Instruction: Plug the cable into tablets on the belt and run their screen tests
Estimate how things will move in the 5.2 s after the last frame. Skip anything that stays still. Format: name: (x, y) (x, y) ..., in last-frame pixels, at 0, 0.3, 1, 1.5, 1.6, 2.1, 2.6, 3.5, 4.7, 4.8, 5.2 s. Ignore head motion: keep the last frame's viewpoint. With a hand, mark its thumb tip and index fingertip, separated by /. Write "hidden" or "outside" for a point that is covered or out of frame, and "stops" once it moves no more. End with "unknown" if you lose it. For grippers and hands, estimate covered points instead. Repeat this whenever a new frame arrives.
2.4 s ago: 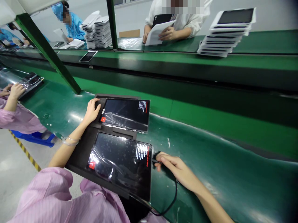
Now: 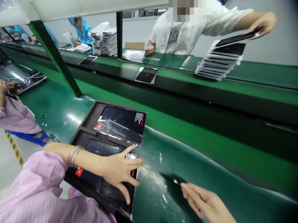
black charging cable: (191, 197) (178, 173) (160, 165) (157, 169) stops
left hand: (129, 208)/(142, 184) (129, 121)/(132, 112) (103, 112)/(101, 110) (127, 172)/(139, 156) (124, 199)/(136, 182) (112, 189)/(109, 180) (113, 208)/(113, 195) (121, 189)/(123, 172) (79, 149)/(83, 141) (80, 150)/(85, 142) (81, 151)/(82, 140)
right hand: (178, 182)/(182, 200) (182, 129)/(176, 134) (147, 121)/(149, 126) (166, 128)/(164, 126) (177, 144)/(175, 141) (201, 175)/(196, 172) (200, 175)/(194, 171) (198, 174)/(191, 171) (195, 174)/(191, 172) stops

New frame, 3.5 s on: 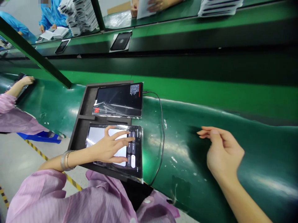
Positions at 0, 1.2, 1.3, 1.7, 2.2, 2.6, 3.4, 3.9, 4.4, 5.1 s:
left hand: (129, 161)/(129, 147) (84, 137)/(86, 129) (85, 137)/(88, 130) (86, 138)/(84, 128) (91, 142)/(92, 132) (128, 185)/(133, 165) (123, 188)/(127, 173) (95, 158)/(101, 145) (130, 128)/(134, 118) (121, 104)/(124, 102)
right hand: (211, 130)/(203, 129) (208, 131)/(202, 130) (207, 130)/(202, 130) (207, 131)/(202, 130) (206, 130)/(201, 129) (207, 130)/(200, 129) (205, 130)/(198, 130) (205, 131)/(198, 131) (186, 109)/(180, 112) (186, 109)/(179, 111)

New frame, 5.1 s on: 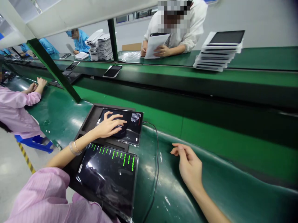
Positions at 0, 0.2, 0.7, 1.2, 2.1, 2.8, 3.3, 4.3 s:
left hand: (121, 128)/(124, 126) (132, 142)/(136, 136) (123, 132)/(125, 130) (126, 133)/(129, 130) (132, 121)/(135, 116) (125, 117)/(128, 114) (101, 123)/(103, 120) (142, 143)/(143, 126)
right hand: (178, 146)/(173, 145) (178, 145)/(173, 146) (178, 146)/(173, 146) (179, 146)/(172, 146) (178, 146)/(172, 146) (178, 146)/(172, 146) (178, 146)/(172, 146) (162, 129)/(159, 129)

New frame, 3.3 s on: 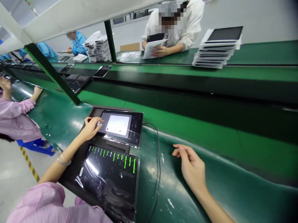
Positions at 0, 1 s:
left hand: (101, 125)/(103, 122) (142, 145)/(142, 127)
right hand: (179, 146)/(174, 147) (162, 129)/(159, 129)

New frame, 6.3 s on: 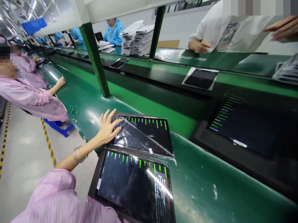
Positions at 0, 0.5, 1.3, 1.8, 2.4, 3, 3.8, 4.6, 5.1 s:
black charging cable: hidden (211, 184) outside outside outside outside stops
left hand: (120, 127)/(123, 121) (107, 130)/(110, 125) (93, 164)/(98, 160) (92, 166)/(96, 159) (96, 157)/(96, 158) outside/(158, 218) (142, 222)/(144, 211) outside/(149, 218) (156, 198)/(155, 182)

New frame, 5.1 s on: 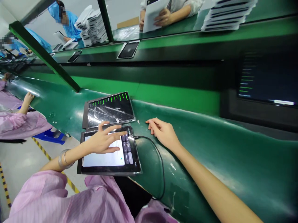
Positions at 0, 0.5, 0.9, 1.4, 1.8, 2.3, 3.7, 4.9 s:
left hand: (120, 148)/(121, 140) (123, 147)/(121, 140) (123, 147)/(123, 140) (85, 125)/(83, 120) (83, 139)/(80, 130) (88, 143)/(81, 129) (127, 117)/(134, 114) (121, 115)/(126, 109)
right hand: (148, 121)/(146, 125) (149, 122)/(147, 125) (149, 122)/(147, 126) (149, 122)/(148, 125) (148, 124)/(148, 127) (146, 126)/(146, 128) (147, 126)/(144, 130) (147, 126)/(144, 131)

